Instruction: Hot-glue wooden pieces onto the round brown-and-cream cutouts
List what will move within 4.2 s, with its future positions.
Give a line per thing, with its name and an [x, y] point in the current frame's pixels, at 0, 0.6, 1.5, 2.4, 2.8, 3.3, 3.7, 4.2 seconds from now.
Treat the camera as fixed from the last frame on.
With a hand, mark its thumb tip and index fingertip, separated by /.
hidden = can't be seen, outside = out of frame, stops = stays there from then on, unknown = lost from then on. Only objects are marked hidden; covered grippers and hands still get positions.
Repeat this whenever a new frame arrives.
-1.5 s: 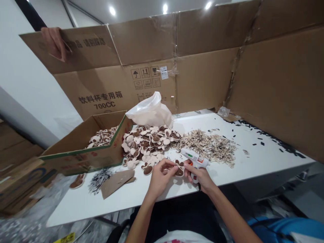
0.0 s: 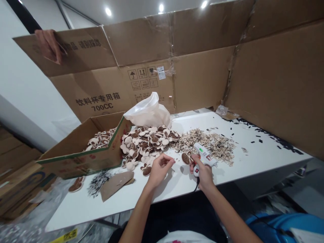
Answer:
white hot glue gun: [204, 155] [201, 156] [196, 158] [195, 159] [195, 160] [194, 160] [193, 161] [192, 162]
brown-and-cream round cutout: [186, 159] [183, 160] [178, 166] [176, 166] stops
small pale wooden piece: [175, 160] [175, 167] hidden hidden hidden hidden hidden hidden
left hand: [175, 160]/[173, 162] [176, 170]/[176, 169] [178, 173]/[177, 173] [177, 171]/[175, 171] [175, 171]/[175, 169] [176, 170]/[177, 177] [174, 169]/[175, 178] [174, 170]/[173, 179]
right hand: [193, 155]/[193, 159] [189, 156]/[191, 159] [184, 160]/[184, 163] [183, 162]/[183, 166] [183, 163]/[182, 166] [182, 164]/[181, 166] [182, 164]/[181, 167] [181, 165]/[180, 169]

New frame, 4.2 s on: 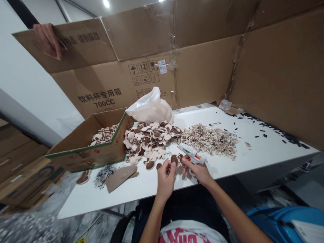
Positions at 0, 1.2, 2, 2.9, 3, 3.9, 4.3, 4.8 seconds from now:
brown-and-cream round cutout: [175, 160] [176, 158] [179, 154] [175, 159] [175, 159] [175, 159] [174, 160] [176, 157]
left hand: [176, 163]/[175, 172] [165, 162]/[169, 171] [170, 162]/[171, 167] [175, 161]/[177, 170] [175, 161]/[177, 169] [172, 161]/[175, 169] [176, 162]/[175, 171] [169, 161]/[174, 161]
right hand: [183, 159]/[182, 162] [182, 158]/[183, 161] [184, 155]/[186, 156] [181, 160]/[182, 160] [181, 161]/[182, 160] [181, 160]/[181, 161] [180, 162]/[179, 165] [181, 158]/[181, 160]

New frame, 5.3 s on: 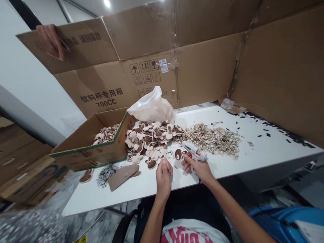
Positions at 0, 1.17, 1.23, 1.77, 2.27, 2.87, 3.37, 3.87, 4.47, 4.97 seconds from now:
white hot glue gun: [195, 153] [195, 152] [195, 153] [197, 153] [198, 151] [199, 151] [193, 154] [185, 161] stops
brown-and-cream round cutout: [179, 155] [179, 154] [178, 155] [161, 159] [71, 134] hidden hidden hidden hidden hidden
brown-and-cream round cutout: [160, 167] [160, 167] [160, 167] [160, 167] [160, 167] [160, 165] [162, 158] stops
left hand: [165, 160]/[169, 171] [175, 161]/[171, 161] [175, 161]/[172, 159] [164, 161]/[161, 162] [106, 149]/[99, 148] [160, 165]/[161, 163] [164, 158]/[161, 158] [162, 158]/[159, 158] stops
right hand: [184, 156]/[185, 158] [184, 155]/[185, 159] [183, 156]/[184, 160] [186, 154]/[185, 158] [188, 153]/[187, 156] [189, 152]/[188, 157] [185, 157]/[184, 165] [181, 167]/[185, 178] stops

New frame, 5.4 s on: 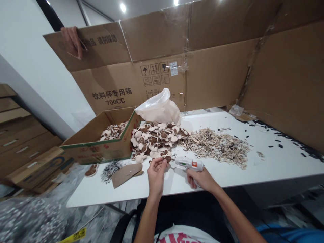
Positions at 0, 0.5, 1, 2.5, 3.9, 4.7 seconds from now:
white hot glue gun: [190, 164] [194, 162] [198, 159] [204, 154] [204, 154] [202, 155]
brown-and-cream round cutout: [166, 159] [168, 159] [182, 169] [189, 159] [188, 161] [186, 162]
left hand: [166, 160]/[163, 159] [167, 161]/[165, 159] [181, 169]/[180, 166] [178, 169]/[183, 167] [177, 167]/[179, 167] [184, 173]/[187, 171]
right hand: [186, 172]/[189, 181] [189, 166]/[186, 172] [188, 163]/[187, 164] [194, 155]/[196, 160] [192, 156]/[194, 161] [191, 158]/[192, 163]

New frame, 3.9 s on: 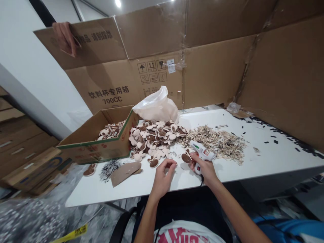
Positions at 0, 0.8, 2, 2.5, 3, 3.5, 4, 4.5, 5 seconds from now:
white hot glue gun: [201, 151] [199, 152] [194, 156] [193, 156] [193, 156] [193, 156] [192, 157] [191, 158] [193, 156]
brown-and-cream round cutout: [186, 158] [184, 160] [181, 163] [181, 163] [179, 165] [178, 167] [178, 167] [178, 169] [180, 167]
small pale wooden piece: [177, 164] [184, 166] hidden hidden hidden hidden hidden hidden [182, 169]
left hand: [175, 164]/[177, 165] [182, 170]/[185, 168] [182, 169]/[180, 166] [181, 169]/[179, 167] [180, 169]/[175, 160] [183, 170]/[180, 174] [183, 170]/[179, 176] [182, 171]/[180, 177] [183, 171]/[182, 174]
right hand: [190, 153]/[192, 158] [188, 155]/[190, 160] [184, 159]/[186, 167] [184, 160]/[187, 168] [183, 160]/[186, 168] [183, 161]/[185, 167] [183, 162]/[184, 167] [182, 163]/[184, 169] [184, 160]/[185, 166]

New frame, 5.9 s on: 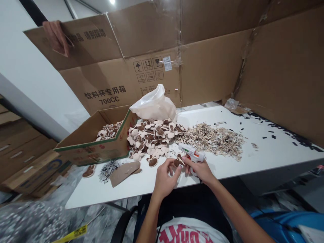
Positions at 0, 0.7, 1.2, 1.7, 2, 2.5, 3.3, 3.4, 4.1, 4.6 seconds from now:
left hand: [181, 167]/[179, 164] [180, 168]/[178, 172] [179, 168]/[180, 172] [175, 164]/[174, 172] [175, 164]/[174, 172] [177, 165]/[174, 173] [178, 167]/[173, 174] [177, 165]/[171, 174] [179, 168]/[177, 171] [177, 167]/[175, 174]

